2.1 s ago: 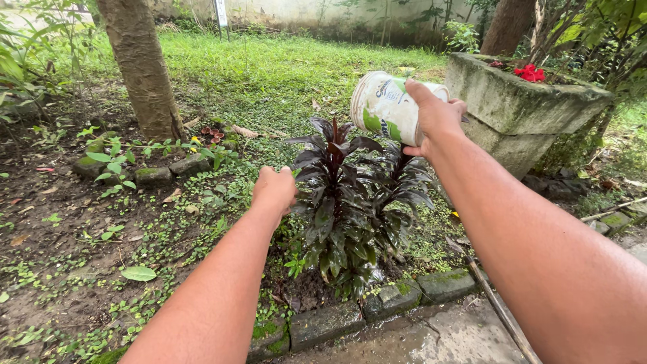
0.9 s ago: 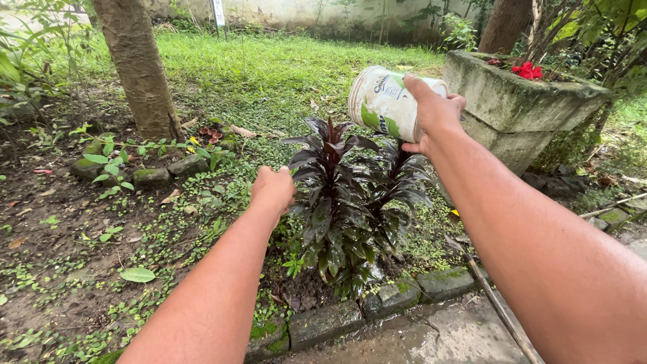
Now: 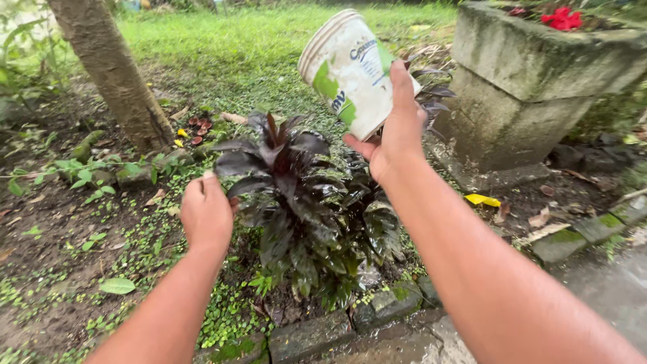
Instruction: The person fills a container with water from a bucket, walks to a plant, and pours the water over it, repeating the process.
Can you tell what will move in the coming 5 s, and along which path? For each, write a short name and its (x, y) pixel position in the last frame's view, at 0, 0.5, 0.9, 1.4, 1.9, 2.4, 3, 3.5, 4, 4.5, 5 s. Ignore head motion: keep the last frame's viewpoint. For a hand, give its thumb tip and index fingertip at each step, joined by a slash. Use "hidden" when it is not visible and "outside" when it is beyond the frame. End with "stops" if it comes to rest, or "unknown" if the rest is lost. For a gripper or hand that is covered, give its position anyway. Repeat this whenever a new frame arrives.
white plastic tub with green label: (358, 75) (354, 61) (449, 1) hidden hidden hidden hidden hidden hidden hidden hidden
left hand: (208, 172)/(218, 183) (213, 181)/(196, 181) (170, 102)/(178, 116) unknown
right hand: (397, 62)/(378, 82) (415, 47)/(370, 73) outside/(477, 6) unknown

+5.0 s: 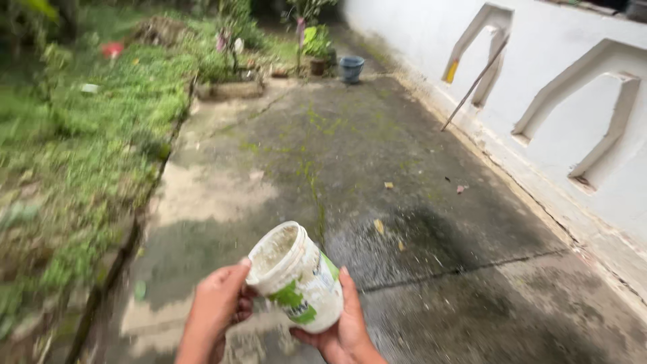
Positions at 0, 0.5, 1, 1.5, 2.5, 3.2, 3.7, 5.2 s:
white plastic tub with green label: (296, 277) (299, 212) (283, 162) (307, 139) (291, 94) (352, 50) (366, 39) (367, 7)
left hand: (245, 262)/(256, 273) (261, 198)/(266, 211) (253, 151)/(253, 156) (288, 130)/(284, 133) (273, 78)/(270, 87) (325, 34)/(324, 42) (338, 26)/(337, 34) outside/(350, 4)
right hand: (345, 272)/(306, 274) (342, 206)/(308, 209) (336, 164)/(323, 174) (326, 133)/(331, 132) (297, 99)/(305, 97) (356, 51)/(364, 55) (369, 40)/(374, 44) (369, 8)/(373, 11)

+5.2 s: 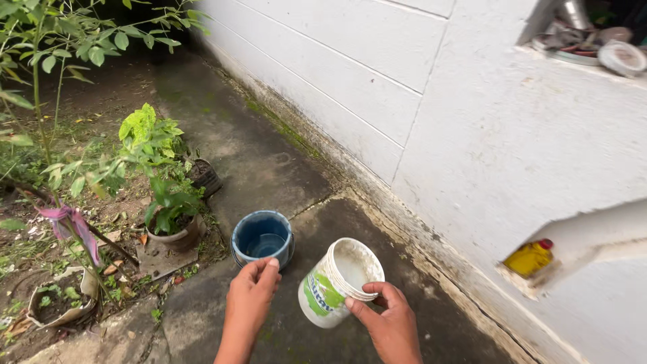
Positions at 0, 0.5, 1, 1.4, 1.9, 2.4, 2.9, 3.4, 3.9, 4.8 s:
white plastic tub with green label: (339, 283) (295, 228) (280, 212) (265, 193) (253, 235) (256, 235) (251, 227) (239, 214) (209, 223) (243, 347)
left hand: (273, 259)/(274, 262) (244, 229)/(243, 233) (232, 224)/(234, 228) (240, 213)/(241, 221) (243, 234)/(240, 238) (242, 234)/(238, 242) (234, 239)/(231, 247) (224, 208)/(225, 219) (192, 233)/(196, 242) outside
right hand: (351, 302)/(366, 289) (300, 240)/(311, 229) (286, 215)/(294, 205) (270, 200)/(274, 195) (258, 234)/(264, 234) (258, 230)/(263, 232) (257, 232)/(256, 229) (255, 228)/(252, 221) (222, 210)/(215, 225) (230, 322)/(217, 361)

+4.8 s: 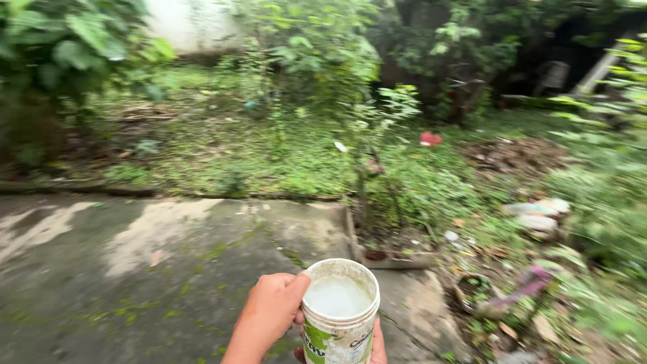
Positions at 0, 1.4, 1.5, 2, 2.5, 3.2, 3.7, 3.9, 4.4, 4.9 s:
white plastic tub with green label: (340, 315) (109, 200) (97, 190) outside outside outside outside outside outside outside
left hand: (305, 277)/(307, 301) outside outside outside outside outside outside outside outside outside
right hand: (377, 317)/(341, 294) (125, 186)/(91, 199) (107, 183)/(77, 193) (13, 163)/outside outside outside outside outside outside outside

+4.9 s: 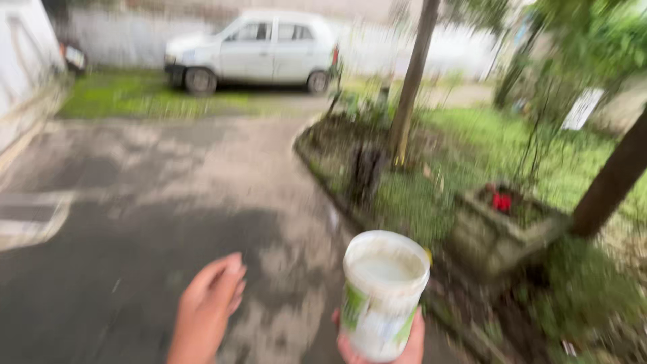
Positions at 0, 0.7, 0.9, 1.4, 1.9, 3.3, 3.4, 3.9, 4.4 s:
white plastic tub with green label: (382, 295) (325, 198) (324, 177) (306, 140) (310, 121) (362, 123) (364, 126) (370, 125) (368, 119)
left hand: (233, 262)/(239, 258) (251, 178)/(252, 186) (264, 163)/(265, 172) (263, 127)/(262, 134) (276, 114)/(277, 117) (341, 103)/(344, 108) (345, 104)/(348, 109) (356, 107)/(359, 112) (365, 104)/(367, 109)
right hand: (416, 302)/(375, 280) (337, 195)/(320, 186) (333, 175)/(318, 167) (316, 136)/(301, 134) (312, 115)/(301, 114) (365, 123)/(362, 123) (366, 126)/(366, 125) (374, 126)/(371, 126) (368, 120)/(369, 120)

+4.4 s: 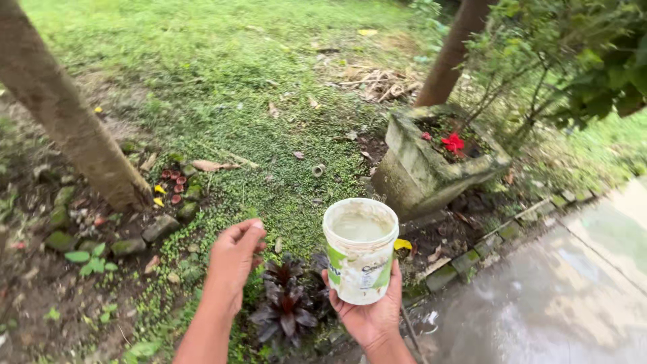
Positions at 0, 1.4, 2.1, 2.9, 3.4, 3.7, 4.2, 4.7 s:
white plastic tub with green label: (360, 251) (345, 278) (342, 271) (342, 264) (342, 259) stops
left hand: (257, 226)/(260, 226) (269, 240)/(271, 237) (271, 237)/(272, 235) stops
right hand: (395, 259)/(351, 247) (377, 294)/(344, 275) (374, 282)/(342, 270) (374, 278)/(340, 265) (372, 276)/(341, 262) (370, 274)/(338, 260) (372, 272)/(340, 258) (376, 273)/(343, 259)

